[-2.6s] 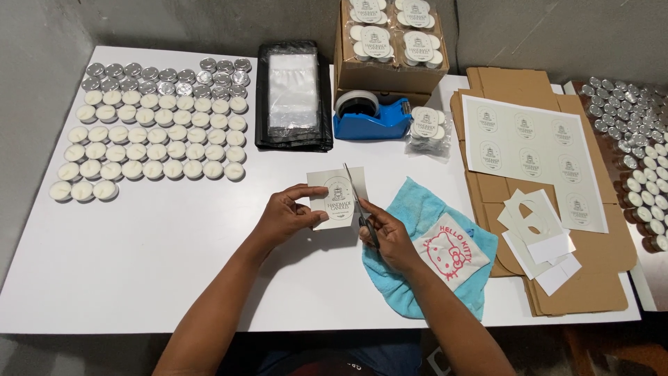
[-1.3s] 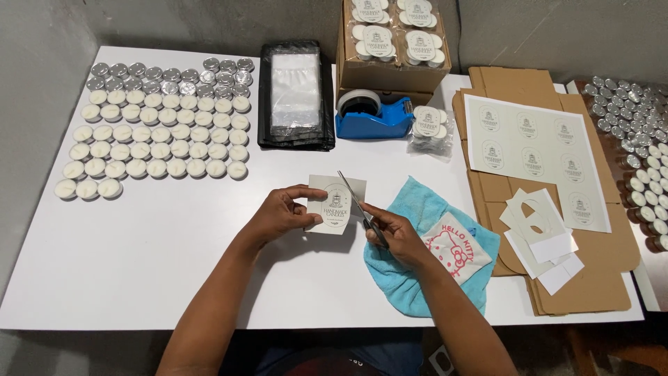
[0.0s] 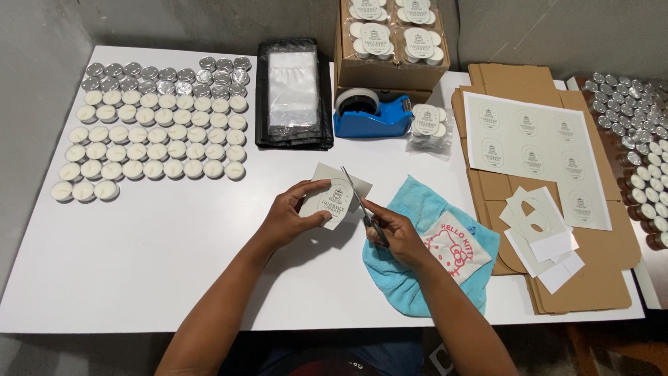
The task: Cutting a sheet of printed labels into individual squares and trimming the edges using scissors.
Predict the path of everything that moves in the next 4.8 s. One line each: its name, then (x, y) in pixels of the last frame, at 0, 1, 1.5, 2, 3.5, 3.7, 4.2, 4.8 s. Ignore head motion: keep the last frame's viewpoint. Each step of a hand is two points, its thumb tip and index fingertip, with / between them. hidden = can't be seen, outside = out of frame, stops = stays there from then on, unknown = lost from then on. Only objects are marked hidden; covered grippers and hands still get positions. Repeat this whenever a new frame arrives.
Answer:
left hand: (329, 220)/(329, 185) (323, 226)/(329, 191) (320, 221)/(324, 184) (333, 204)/(325, 184) (334, 208)/(325, 186) stops

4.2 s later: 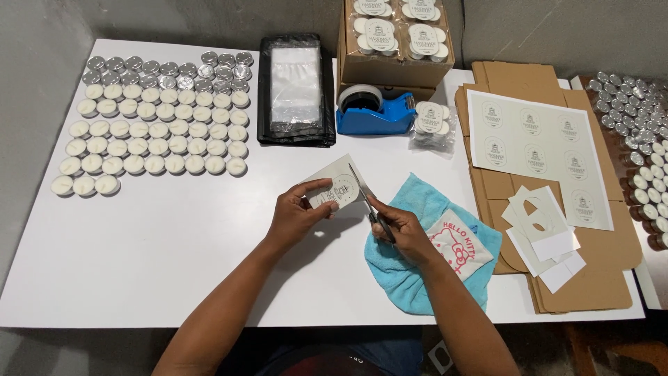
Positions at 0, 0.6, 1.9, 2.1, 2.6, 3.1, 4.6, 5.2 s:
left hand: (338, 207)/(331, 183) (336, 207)/(330, 183) (325, 216)/(325, 190) (323, 217)/(323, 191) (321, 190)/(317, 180) (334, 202)/(317, 178) stops

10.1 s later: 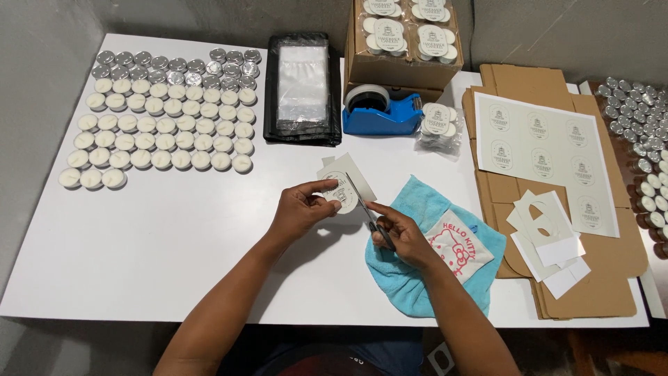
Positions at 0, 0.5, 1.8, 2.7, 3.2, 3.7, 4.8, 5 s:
left hand: (336, 208)/(335, 183) (335, 208)/(334, 184) (336, 211)/(336, 187) (344, 220)/(344, 196) (343, 219)/(344, 196) (340, 218)/(342, 196) (330, 215)/(340, 192) (333, 210)/(340, 189)

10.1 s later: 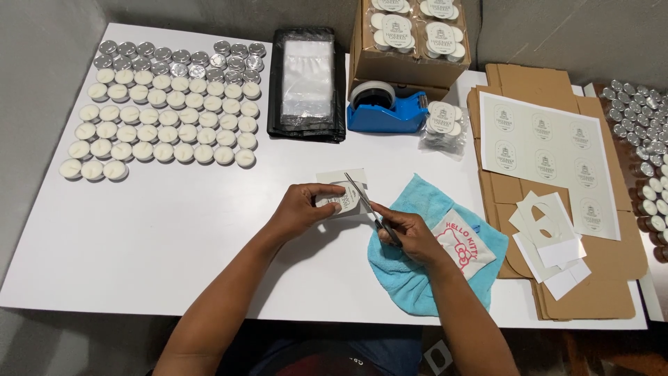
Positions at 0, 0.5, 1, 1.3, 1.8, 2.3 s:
left hand: (339, 207)/(344, 189) (347, 204)/(343, 182) (346, 207)/(346, 186) (343, 206)/(344, 185) (341, 208)/(343, 187) (336, 201)/(322, 167)
right hand: (378, 233)/(372, 204) (378, 230)/(373, 202) (377, 231)/(372, 202) (377, 232)/(371, 205) (376, 233)/(371, 204) (383, 221)/(382, 194)

